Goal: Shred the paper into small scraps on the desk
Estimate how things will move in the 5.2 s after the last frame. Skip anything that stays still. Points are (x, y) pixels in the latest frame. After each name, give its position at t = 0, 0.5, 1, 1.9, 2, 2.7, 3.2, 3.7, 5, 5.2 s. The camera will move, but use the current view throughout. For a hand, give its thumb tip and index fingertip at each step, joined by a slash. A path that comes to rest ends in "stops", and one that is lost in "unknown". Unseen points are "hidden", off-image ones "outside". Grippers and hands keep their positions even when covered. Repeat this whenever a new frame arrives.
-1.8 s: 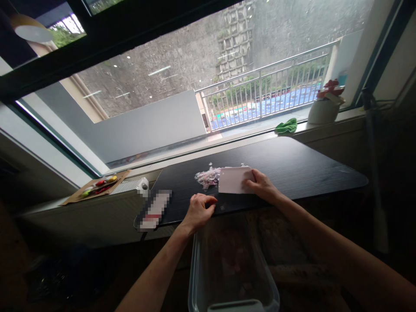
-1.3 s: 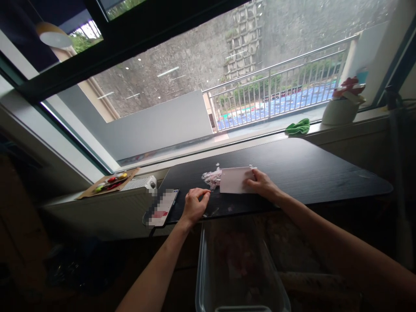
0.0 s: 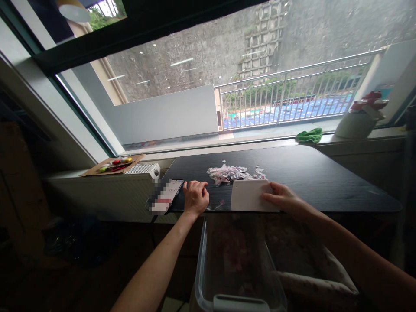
pale pink rectangular card: (251, 196) (237, 189) (234, 190) (226, 188) (225, 191) (285, 171) (266, 177) (252, 175) (260, 177) (260, 178)
left hand: (204, 190)/(209, 186) (204, 190)/(209, 186) (202, 187)/(207, 184) (195, 183)/(199, 179) (196, 183)/(200, 179) (208, 191)/(209, 192) (208, 190)/(209, 192) stops
right hand: (260, 196)/(260, 192) (246, 189)/(246, 185) (243, 190)/(245, 185) (236, 188)/(233, 183) (238, 190)/(237, 184) (293, 174)/(294, 170) (272, 179)/(273, 175) (259, 176)/(261, 172) (266, 178)/(269, 174) (268, 180)/(270, 176)

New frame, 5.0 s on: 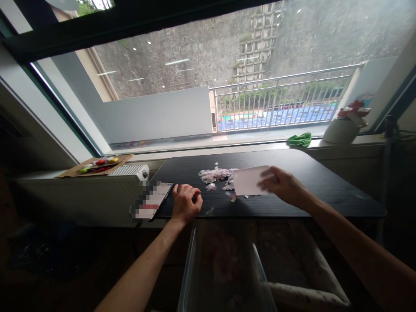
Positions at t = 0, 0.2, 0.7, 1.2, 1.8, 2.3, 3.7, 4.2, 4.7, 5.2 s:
pale pink rectangular card: (252, 181) (252, 182) (254, 190) (251, 190) (251, 201) (253, 198) (287, 195) (264, 184) (274, 185) (273, 194)
pile of shredded paper scraps: (218, 177) (219, 177) (225, 177) (225, 177) (225, 177) (225, 177) (225, 177) (226, 179) stops
left hand: (199, 195)/(201, 196) (199, 196)/(202, 194) (228, 210)/(232, 206) (216, 202)/(220, 198) (223, 221)/(223, 207) (221, 219)/(224, 207) (212, 198)/(212, 195) stops
right hand: (258, 183)/(261, 179) (260, 184)/(262, 180) (263, 191)/(265, 187) (261, 194)/(262, 191) (259, 203)/(257, 198) (262, 199)/(263, 195) (299, 194)/(296, 188) (278, 187)/(276, 182) (287, 186)/(287, 182) (285, 195)/(281, 189)

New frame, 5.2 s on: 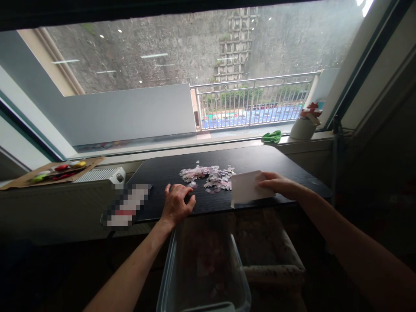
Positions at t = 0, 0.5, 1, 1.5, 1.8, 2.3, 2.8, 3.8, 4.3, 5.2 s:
pale pink rectangular card: (248, 187) (246, 188) (243, 176) (228, 178) (224, 183) (223, 178) (229, 190) (218, 194) (225, 189) (238, 179)
pile of shredded paper scraps: (209, 177) (209, 177) (206, 176) (198, 175) (198, 174) (195, 175) (203, 174) stops
right hand: (258, 187)/(254, 182) (256, 185)/(253, 179) (250, 178)/(251, 174) (234, 181)/(236, 177) (231, 184)/(233, 180) (230, 183)/(230, 179) (237, 189)/(236, 186) (225, 193)/(224, 189) unknown

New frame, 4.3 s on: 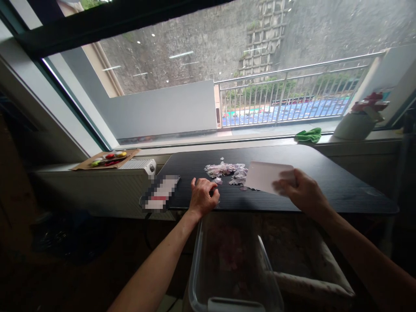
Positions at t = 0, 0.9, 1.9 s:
pale pink rectangular card: (253, 188) (269, 179) (263, 179)

